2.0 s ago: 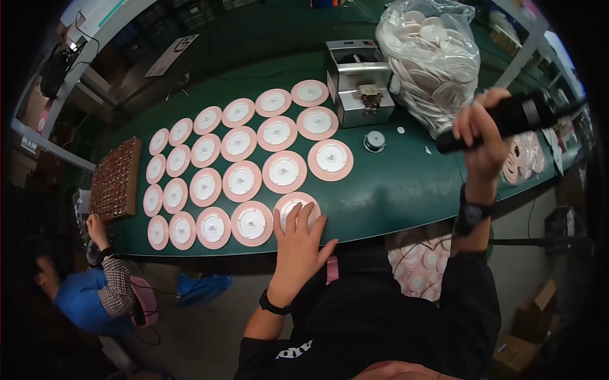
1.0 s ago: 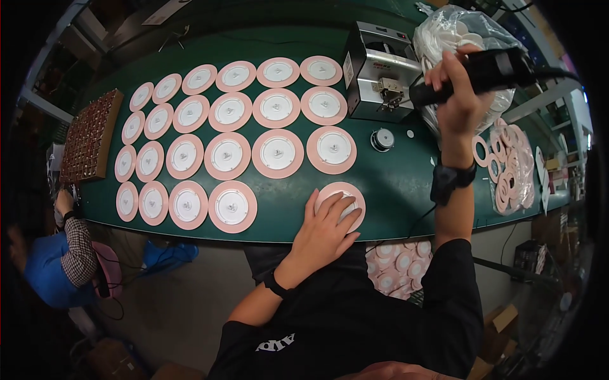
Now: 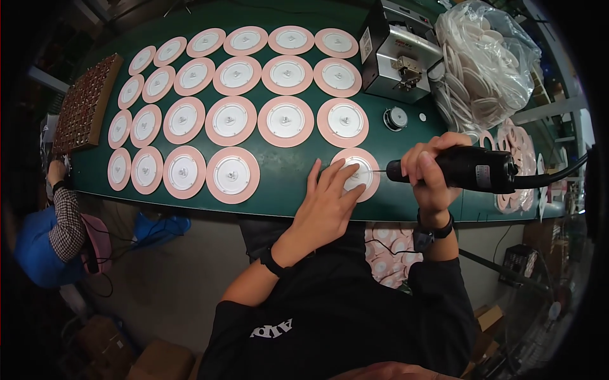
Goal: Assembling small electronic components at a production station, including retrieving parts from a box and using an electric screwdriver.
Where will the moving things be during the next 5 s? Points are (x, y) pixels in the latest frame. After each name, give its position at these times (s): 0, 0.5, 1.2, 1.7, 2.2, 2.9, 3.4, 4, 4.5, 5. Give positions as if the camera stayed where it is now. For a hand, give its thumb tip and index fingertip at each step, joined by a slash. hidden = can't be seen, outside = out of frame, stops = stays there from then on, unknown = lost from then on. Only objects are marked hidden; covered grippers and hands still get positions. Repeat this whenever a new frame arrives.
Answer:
black electric screwdriver: (455, 169) (449, 165) (445, 164) (503, 98) (482, 123) (447, 128) (492, 68) (478, 175) (455, 183) (509, 157)
pink disc with white center: (354, 175) (354, 174) (356, 165) (368, 170) stops
left hand: (352, 204)/(361, 188) (365, 203)/(368, 178) (368, 201)/(371, 175) (354, 197)/(361, 183) (372, 202)/(376, 180) (372, 202)/(376, 180) unknown
right hand: (421, 158)/(439, 141) (416, 156)/(431, 137) (411, 153)/(427, 148) (478, 69)/(487, 56) (459, 106)/(468, 89) (417, 122)/(431, 111) (465, 46)/(473, 34) (455, 159)/(470, 135) (420, 172)/(436, 164) (489, 148)/(495, 112)

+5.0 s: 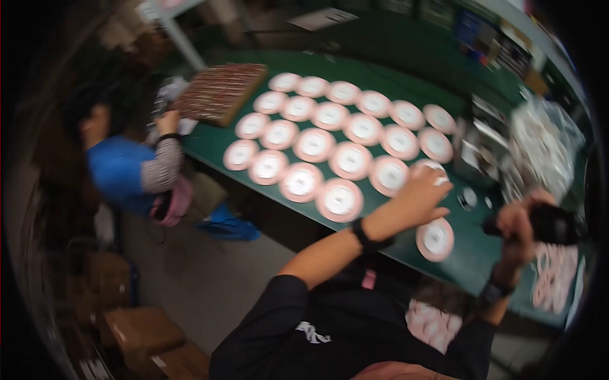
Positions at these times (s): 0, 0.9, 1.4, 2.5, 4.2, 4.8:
black electric screwdriver: (537, 224) (559, 214) (551, 200) (559, 211) stops
left hand: (442, 213)/(449, 190) (430, 189)/(437, 173) (426, 186)/(436, 177) outside outside outside
right hand: (523, 216)/(532, 191) (555, 202)/(560, 188) (551, 183)/(555, 169) (555, 194)/(561, 179) (543, 188)/(554, 177) (542, 185)/(553, 176)

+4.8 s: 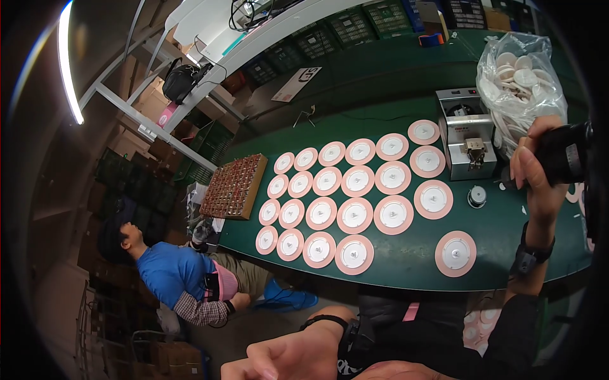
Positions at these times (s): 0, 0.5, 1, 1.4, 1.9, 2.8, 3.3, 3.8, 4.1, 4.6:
black electric screwdriver: (559, 157) (557, 157) (542, 145) (547, 132) (487, 97) (483, 233) (474, 225) (511, 253) (550, 203) (493, 108)
pink disc with white center: (456, 254) (456, 254) (456, 254) (456, 254) (456, 254) (453, 253) (453, 253) (468, 258) (507, 305) hidden
pink disc with white center: (433, 199) (433, 199) (433, 199) (433, 199) (433, 199) (433, 199) (433, 199) (433, 199) (433, 198) (454, 233)
left hand: outside outside (321, 365)/(319, 348) (408, 287)/(410, 283) (431, 278)/(438, 261) (433, 282)/(440, 260) (436, 285)/(441, 261) (453, 301)/(462, 272) (473, 250)/(469, 214) (453, 274)/(455, 251)
right hand: (521, 149)/(530, 128) (520, 148)/(527, 129) (499, 151)/(510, 98) (501, 135)/(515, 120) (466, 96)/(473, 89) (462, 235)/(475, 216) (442, 230)/(455, 221) (518, 252)/(526, 216) (568, 171)/(558, 131) (472, 103)/(479, 98)

